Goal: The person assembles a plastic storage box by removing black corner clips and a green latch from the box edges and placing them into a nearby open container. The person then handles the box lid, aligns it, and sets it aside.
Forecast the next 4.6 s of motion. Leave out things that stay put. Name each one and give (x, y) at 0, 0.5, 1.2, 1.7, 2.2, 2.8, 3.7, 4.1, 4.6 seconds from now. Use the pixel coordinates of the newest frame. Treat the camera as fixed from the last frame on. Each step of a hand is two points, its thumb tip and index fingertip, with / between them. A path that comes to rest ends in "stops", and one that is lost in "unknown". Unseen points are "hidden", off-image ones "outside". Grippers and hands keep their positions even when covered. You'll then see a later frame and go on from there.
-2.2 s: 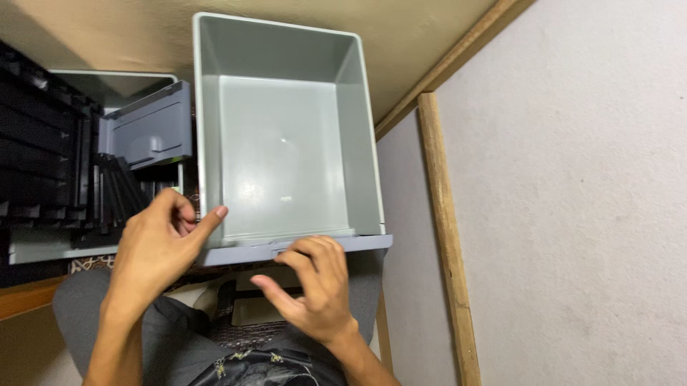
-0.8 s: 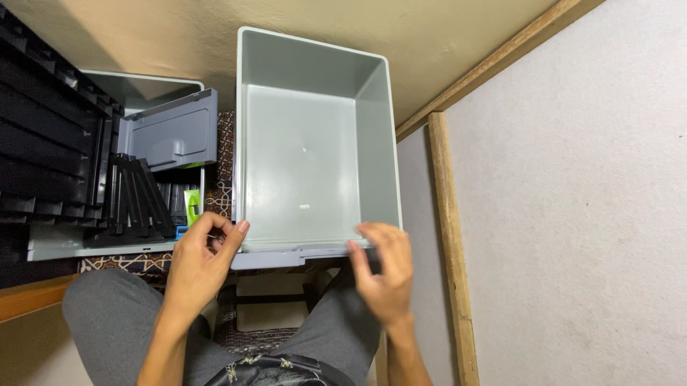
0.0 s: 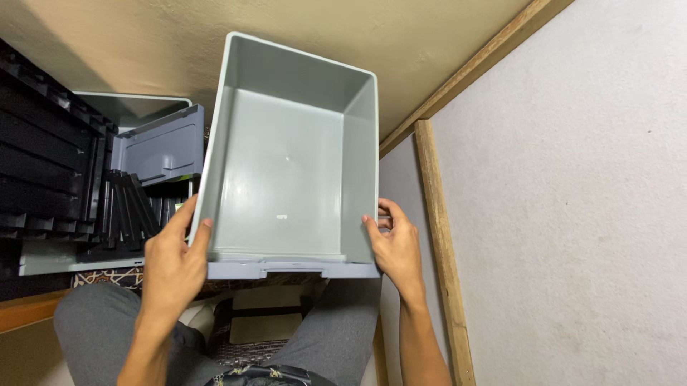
pale green plastic drawer bin: (294, 153) (302, 190) (286, 310) (295, 278) (269, 303) (261, 271) (269, 322) (252, 319) outside
blue-grey drawer front panel: (292, 269) (236, 312) (104, 333) (42, 216) (10, 219) (38, 178) (165, 160) (154, 157) (251, 268)
left hand: (209, 221)/(202, 195) (172, 222)/(175, 180) (161, 308)/(183, 273) (61, 273)/(81, 247) (46, 265)/(41, 267) (76, 236)/(72, 238) (68, 219)/(62, 198) (24, 256)/(29, 212) (133, 323)/(157, 249)
right hand: (366, 217)/(373, 202) (378, 229)/(400, 207) (412, 236)/(399, 235) (442, 335)/(434, 329) (404, 357)/(448, 253) (455, 314)/(421, 251) outside/(367, 378) outside/(400, 352) (319, 289)/(335, 242)

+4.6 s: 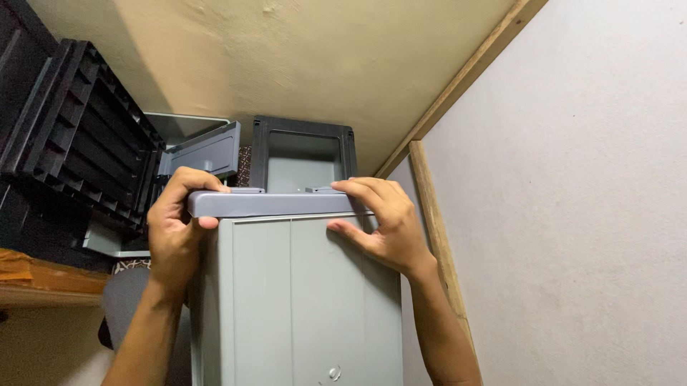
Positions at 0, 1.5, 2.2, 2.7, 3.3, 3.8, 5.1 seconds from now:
pale green plastic drawer bin: (301, 300) (286, 311) (278, 311) (276, 311) (279, 315) (289, 307) (302, 278)
blue-grey drawer front panel: (284, 202) (284, 222) (271, 227) (267, 231) (271, 227) (291, 219) (318, 177)
left hand: (215, 219)/(218, 193) (168, 252)/(206, 220) (134, 260)/(185, 225) (132, 252)/(183, 228) (133, 234)/(185, 219) (155, 249)/(175, 198) (122, 229)/(162, 183)
right hand: (330, 224)/(341, 187) (387, 226)/(377, 204) (405, 246)/(373, 218) (405, 244)/(371, 217) (414, 239)/(380, 216) (422, 240)/(390, 209) (500, 268)/(475, 187)

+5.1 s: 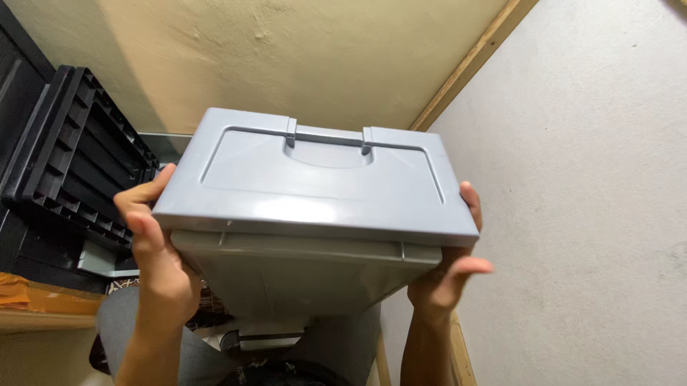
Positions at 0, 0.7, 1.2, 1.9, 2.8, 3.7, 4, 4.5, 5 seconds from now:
pale green plastic drawer bin: (301, 273) (323, 261) (317, 152) (312, 169) stops
blue-grey drawer front panel: (319, 177) (322, 184) (323, 228) (318, 240) (317, 244) (306, 255) (261, 262) (217, 275) (177, 273)
left hand: (140, 217)/(174, 180) (207, 225)/(183, 150) (238, 259)/(222, 203) (249, 261)/(237, 223) (260, 257)/(245, 228) (242, 268)/(224, 238) (185, 274)/(167, 246) (130, 296)/(112, 274) (90, 328)/(61, 330)
right hand: (486, 266)/(465, 192) (434, 231)/(459, 166) (390, 256)/(418, 206) (369, 259)/(384, 230) (363, 263)/(381, 234) (356, 270)/(389, 235) (329, 258)/(353, 225) (286, 251)/(303, 219) (268, 249)/(284, 216)

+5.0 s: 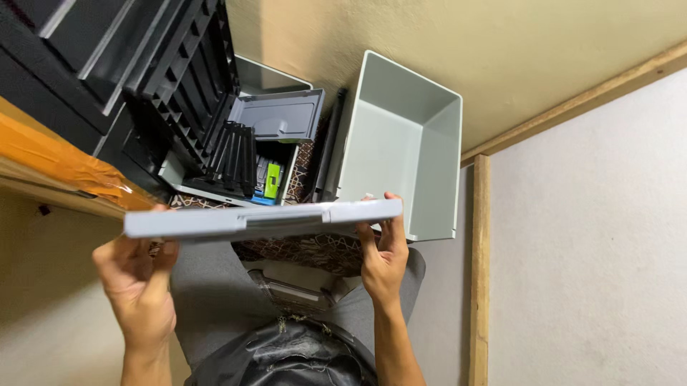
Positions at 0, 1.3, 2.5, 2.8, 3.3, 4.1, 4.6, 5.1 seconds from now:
blue-grey drawer front panel: (266, 219) (281, 133) (268, 100) (272, 110) stops
left hand: (172, 246)/(147, 240) (178, 176)/(177, 158) (251, 139)/(244, 123) (249, 142)/(245, 132) (256, 147)/(251, 138) (263, 149)/(261, 141) (300, 146)/(297, 137) (358, 154)/(347, 134)
right hand: (361, 224)/(383, 193) (339, 176)/(349, 155) (292, 116)/(291, 103) (306, 129)/(301, 117) (307, 156)/(313, 134) (307, 128)/(308, 105) (358, 145)/(358, 120) (456, 191)/(478, 170)

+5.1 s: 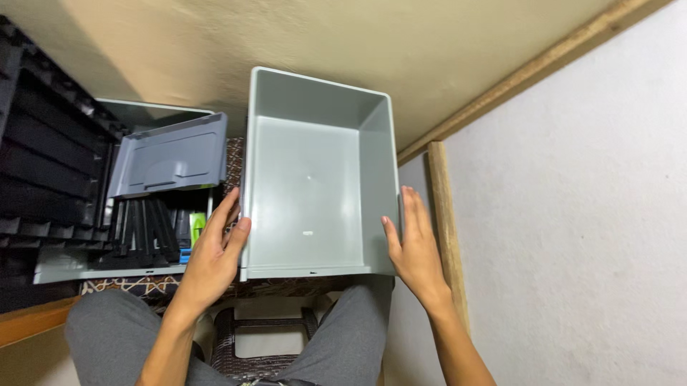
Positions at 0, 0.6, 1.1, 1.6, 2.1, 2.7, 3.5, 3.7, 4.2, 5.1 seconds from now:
pale green plastic drawer bin: (318, 175) (336, 188) (437, 214) (444, 227) (423, 218) (419, 211) (420, 215) (419, 211) (417, 211) (399, 212)
black cabinet frame with drawer: (264, 198) (264, 198) (264, 198) (264, 198) (264, 198) (264, 198) (264, 198) (268, 200) (278, 203) (277, 203)
left hand: (249, 221)/(238, 190) (279, 246)/(265, 209) (386, 266)/(365, 228) (388, 273)/(371, 249) (385, 265)/(370, 245) (383, 257)/(375, 238) (356, 287)/(338, 254) (333, 303)/(307, 272) (317, 299)/(313, 268) (289, 291)/(301, 266)
right hand: (385, 220)/(405, 188) (418, 234)/(422, 208) (521, 275)/(525, 253) (524, 279)/(529, 256) (489, 265)/(493, 249) (480, 254)/(485, 234) (491, 253)/(494, 236) (488, 252)/(491, 236) (485, 251)/(488, 236) (462, 250)/(466, 237)

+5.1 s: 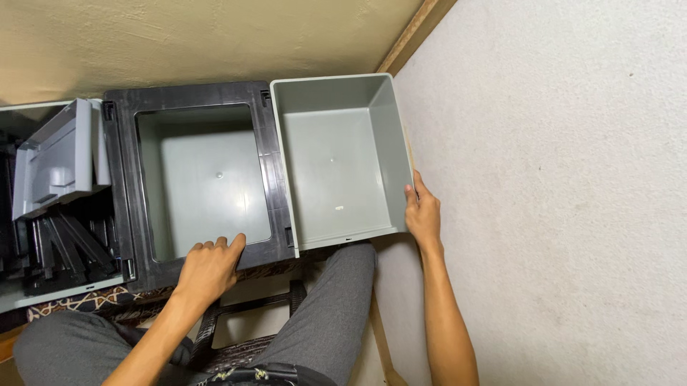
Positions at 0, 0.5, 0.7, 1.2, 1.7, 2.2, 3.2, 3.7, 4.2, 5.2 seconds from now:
blue-grey drawer front panel: (54, 161) (54, 161) (54, 161) (54, 161) (54, 161) (54, 161) (54, 161) (54, 161) (70, 181) outside
blue-grey drawer front panel: (101, 150) (101, 150) (101, 150) (101, 150) (101, 150) (101, 150) hidden hidden hidden outside
left hand: (229, 271)/(233, 243) (243, 275)/(236, 241) (270, 276)/(246, 229) (307, 244)/(297, 206) (306, 253)/(297, 211) (253, 287)/(230, 239) (174, 288)/(166, 252) (144, 272)/(113, 245) (109, 213)/(79, 183) outside
right hand: (408, 187)/(413, 171) (400, 187)/(405, 172) (398, 184)/(404, 169) (398, 187)/(402, 166) (398, 185)/(404, 166) (341, 210)/(353, 187) (288, 261)/(281, 233) (261, 268)/(257, 234) (230, 271)/(219, 235) (100, 271)/(97, 231)

